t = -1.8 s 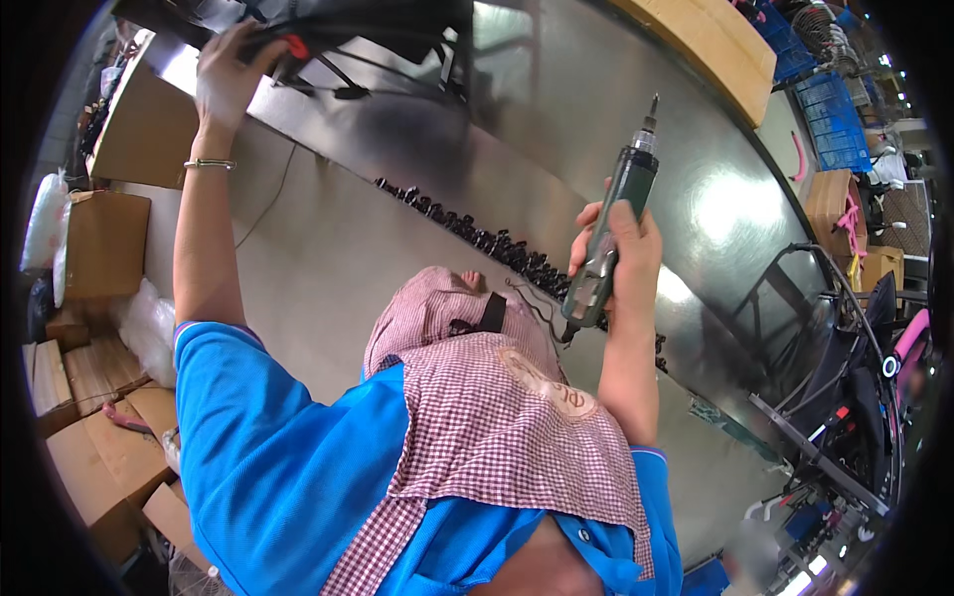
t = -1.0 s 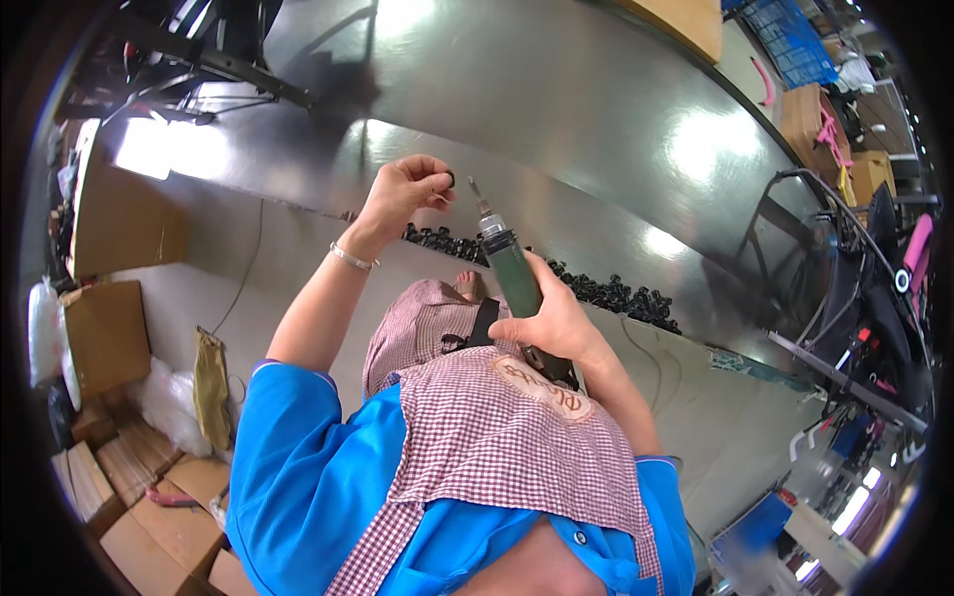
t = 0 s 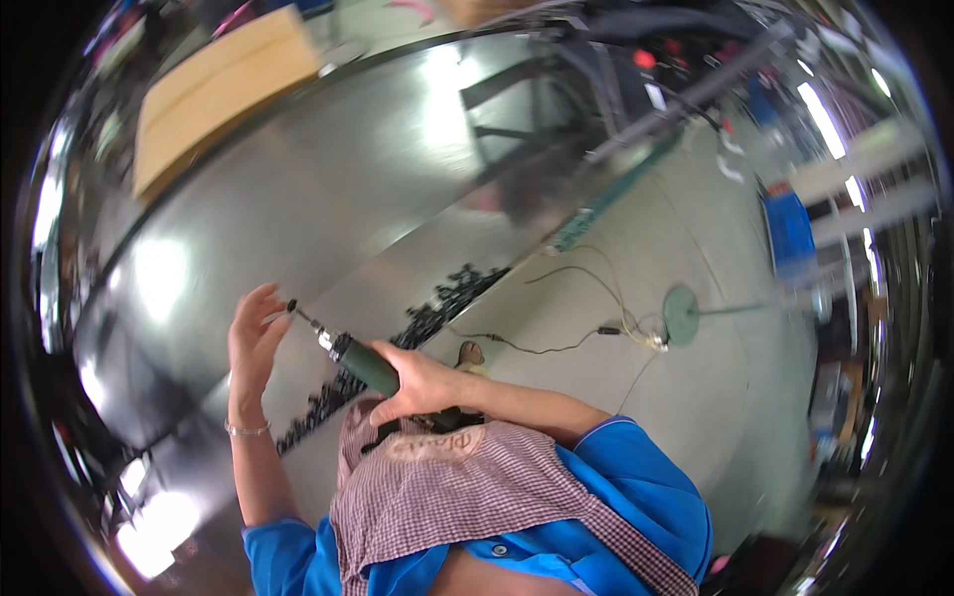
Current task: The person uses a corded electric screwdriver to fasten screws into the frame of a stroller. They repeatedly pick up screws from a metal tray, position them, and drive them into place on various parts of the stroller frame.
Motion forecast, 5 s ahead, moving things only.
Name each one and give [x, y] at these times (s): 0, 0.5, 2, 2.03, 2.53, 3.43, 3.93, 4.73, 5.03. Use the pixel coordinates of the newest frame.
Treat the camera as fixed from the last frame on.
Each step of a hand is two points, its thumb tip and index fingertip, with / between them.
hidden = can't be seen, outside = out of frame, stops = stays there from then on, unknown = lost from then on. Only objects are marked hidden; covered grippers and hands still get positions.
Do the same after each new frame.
green electric screwdriver: [370, 368] [616, 286] [518, 139] [507, 137] [482, 196] [274, 269] [260, 254] stops
black stroller frame with pink handle: [671, 60] [671, 60] [328, 96] [319, 100] [309, 114] [309, 103] [306, 93] stops
small black screw: [292, 305] [632, 219] [514, 32] [498, 32] [403, 50] [181, 169] [178, 164] hidden hidden
left hand: [282, 320]/[275, 288] [624, 111]/[623, 98] [218, 259]/[223, 241] [219, 262]/[223, 242] [196, 153]/[185, 155] [210, 150]/[205, 132] stops
right hand: [378, 420]/[366, 345] [601, 305]/[608, 277] [496, 156]/[517, 122] [488, 154]/[511, 118] [474, 193]/[463, 180] [231, 290]/[263, 259] [219, 281]/[255, 250] stops

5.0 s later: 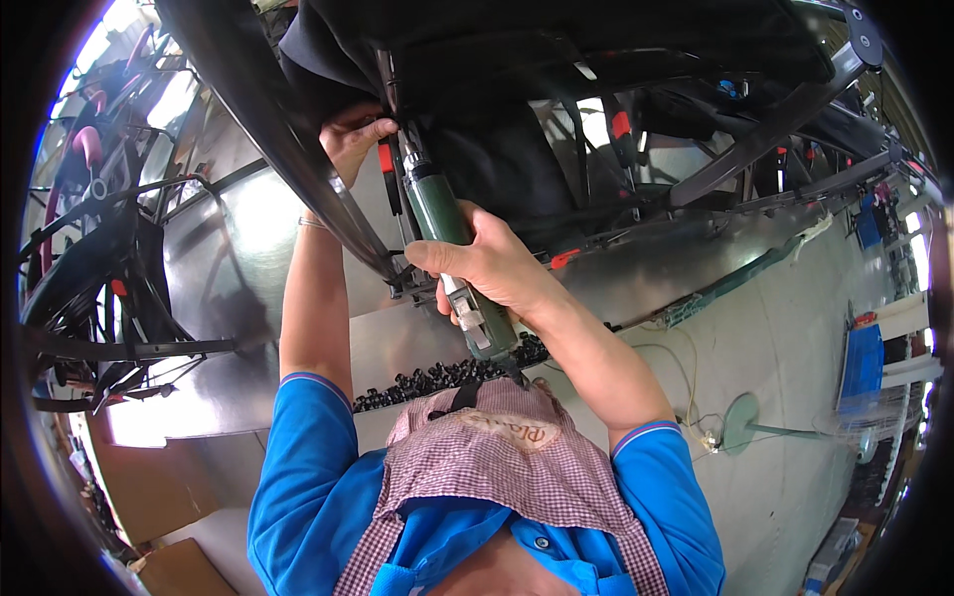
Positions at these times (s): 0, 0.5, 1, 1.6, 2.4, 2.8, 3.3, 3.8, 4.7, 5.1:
green electric screwdriver: [447, 246] [441, 247] [435, 242] [541, 363] [534, 397] [585, 375] [662, 348] [670, 335] [676, 238] [666, 213]
black stroller frame with pink handle: [499, 104] [496, 109] [494, 148] [500, 154] [500, 154] [500, 154] [450, 112] [444, 99] [437, 98] [436, 99]
small black screw: hidden hidden hidden [439, 363] [427, 340] [512, 294] [622, 239] [628, 230] [673, 125] hidden
left hand: [391, 125]/[388, 111] [389, 120]/[387, 107] [378, 113]/[378, 102] [437, 363]/[433, 359] [418, 333]/[424, 336] [506, 277]/[511, 277] [606, 114]/[576, 67] [612, 113]/[587, 81] [581, 99]/[568, 84] [576, 99]/[572, 79]
right hand: [411, 250]/[431, 230] [391, 249]/[421, 221] [381, 233]/[411, 218] [554, 424]/[517, 333] [563, 452]/[507, 391] [595, 449]/[566, 340] [658, 408]/[646, 309] [679, 392]/[650, 304] [681, 245]/[646, 214] [660, 199]/[642, 199]

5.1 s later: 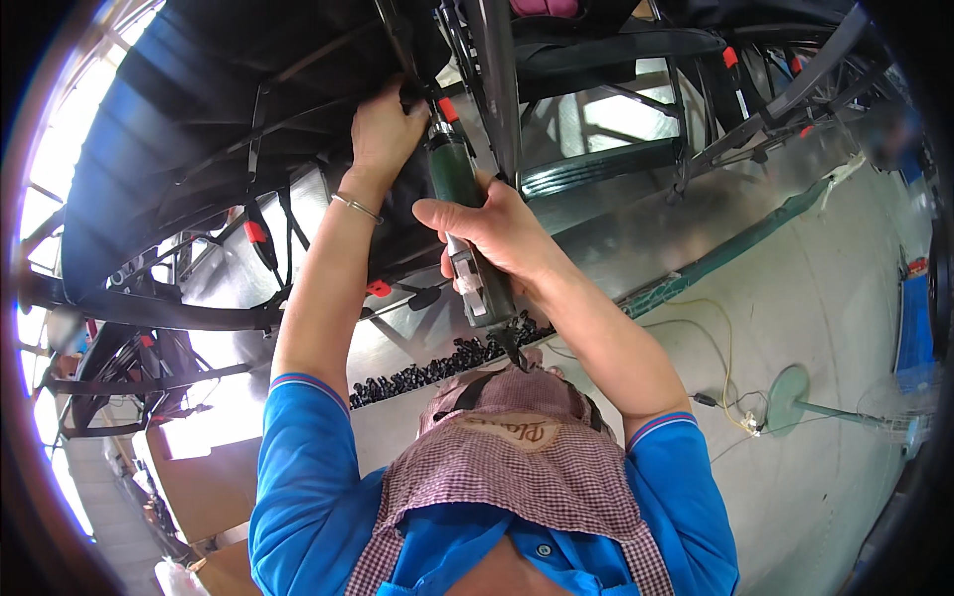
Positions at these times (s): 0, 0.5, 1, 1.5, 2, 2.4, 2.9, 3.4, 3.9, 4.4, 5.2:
green electric screwdriver: [464, 216] [456, 210] [451, 201] [451, 199] [449, 202] [450, 198] [449, 197] [441, 194] [565, 226] [364, 313] [354, 382]
black stroller frame with pink handle: [313, 146] [312, 147] [313, 144] [313, 139] [316, 139] [313, 143] [310, 141] [309, 136] [356, 133] [282, 211] [153, 371]
left hand: [413, 100]/[408, 80] [407, 97]/[409, 79] [408, 97]/[409, 78] [408, 96]/[409, 79] [409, 94]/[407, 81] [409, 93]/[408, 78] [405, 90]/[405, 80] [409, 90]/[408, 76] [356, 306]/[331, 290] [264, 381]/[243, 387] [348, 401]/[346, 395]
right hand: [413, 213]/[441, 205] [405, 198]/[437, 202] [400, 192]/[432, 188] [397, 196]/[430, 186] [398, 200]/[429, 184] [395, 195]/[430, 183] [392, 195]/[431, 177] [380, 193]/[417, 182] [526, 252]/[554, 218] [345, 304]/[358, 271] [342, 383]/[358, 368]

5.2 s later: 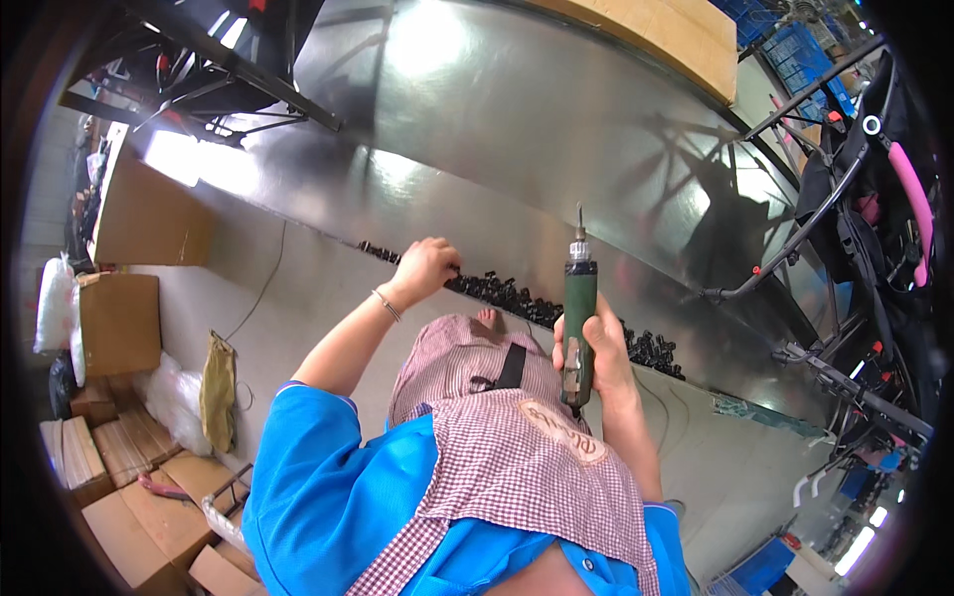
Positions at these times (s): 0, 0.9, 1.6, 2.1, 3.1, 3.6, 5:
green electric screwdriver: [580, 316] [583, 335] [571, 336] [652, 361] [800, 437] [847, 475] [546, 350]
black stroller frame with pink handle: [865, 231] [865, 231] [865, 231] [865, 231] [871, 277] [892, 212] [720, 101]
small black screw: hidden [457, 265] [534, 241] [666, 272] hidden hidden [560, 225]
left hand: [450, 272]/[453, 265] [450, 264]/[450, 261] [533, 228]/[533, 236] [681, 256]/[673, 256] [786, 192]/[772, 190] [776, 29]/[778, 55] outside
right hand: [597, 322]/[570, 291] [577, 344]/[570, 306] [542, 382]/[573, 305] [626, 392]/[655, 345] [813, 436]/[817, 420] [839, 495]/[869, 435] [521, 378]/[541, 345]

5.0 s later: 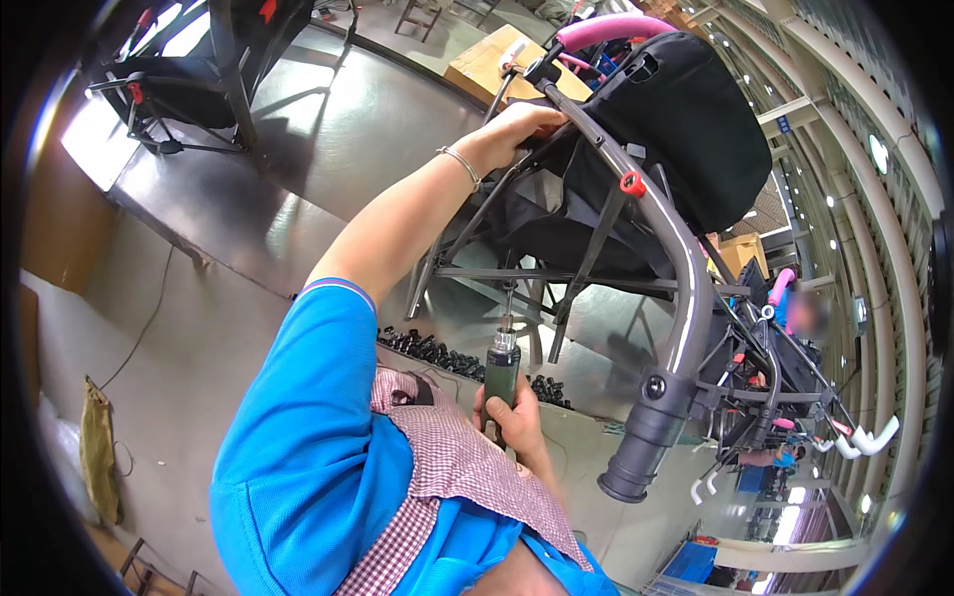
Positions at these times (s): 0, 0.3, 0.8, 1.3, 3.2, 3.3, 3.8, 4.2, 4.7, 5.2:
green electric screwdriver: [501, 380] [505, 384] [502, 385] [510, 384] [540, 272] [542, 267] [549, 257] [562, 259] [566, 253] [479, 336]
black stroller frame with pink handle: [619, 201] [614, 193] [624, 200] [620, 205] [628, 203] [628, 205] [627, 202] [630, 200] [624, 204] [594, 220]
small black screw: [508, 286] [527, 302] [524, 292] [536, 286] [575, 156] [571, 153] [569, 142] hidden hidden hidden
left hand: [561, 118]/[562, 120] [559, 122]/[558, 117] [562, 143]/[570, 133] [571, 140]/[564, 126] [578, 159]/[578, 142] [576, 161]/[574, 141] [564, 165]/[568, 140] [572, 150]/[576, 146] [555, 167]/[560, 153] [376, 331]/[379, 328]
right hand: [491, 401]/[490, 379] [489, 403]/[493, 387] [491, 402]/[493, 387] [498, 397]/[499, 378] [561, 264]/[529, 241] [567, 264]/[535, 239] [585, 242]/[537, 218] [621, 242]/[541, 212] [628, 238]/[550, 212] [461, 355]/[472, 310]

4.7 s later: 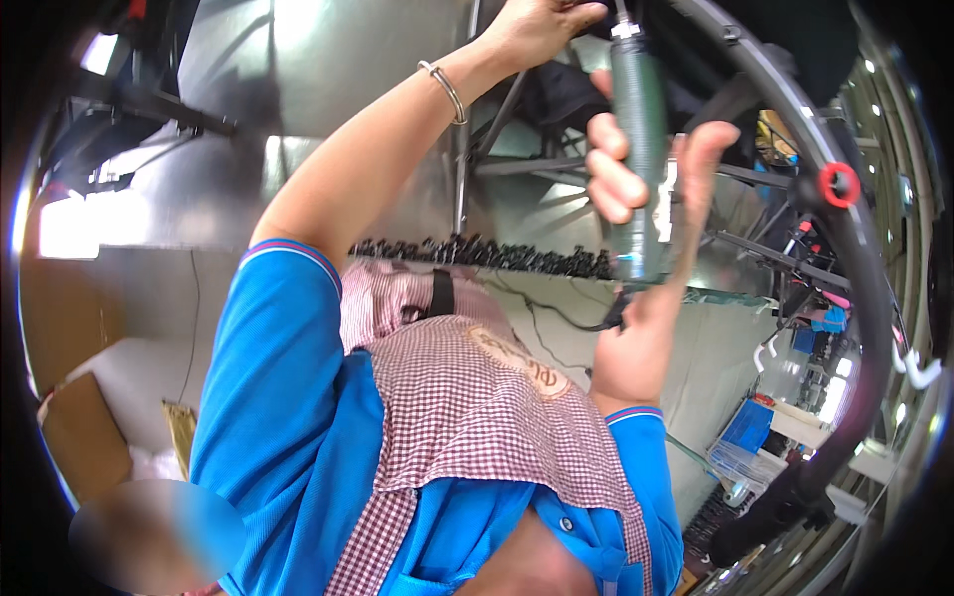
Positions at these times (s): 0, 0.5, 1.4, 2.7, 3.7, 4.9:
green electric screwdriver: [638, 149] [532, 252] [528, 281] [543, 286] [582, 185] [502, 138]
black stroller frame with pink handle: [693, 67] [656, 87] [656, 87] [685, 84] [692, 84] [570, 16]
small black screw: hidden [422, 245] [463, 157] [533, 150] [576, 39] hidden
left hand: [587, 20]/[588, 2] [413, 249]/[415, 245] [463, 146]/[463, 153] [532, 18]/[535, 4] [564, 43]/[567, 18] outside
right hand: [729, 135]/[601, 87] [515, 288]/[516, 215] [556, 316]/[497, 253] [535, 328]/[523, 259] [602, 184]/[551, 169] [485, 106]/[469, 125]

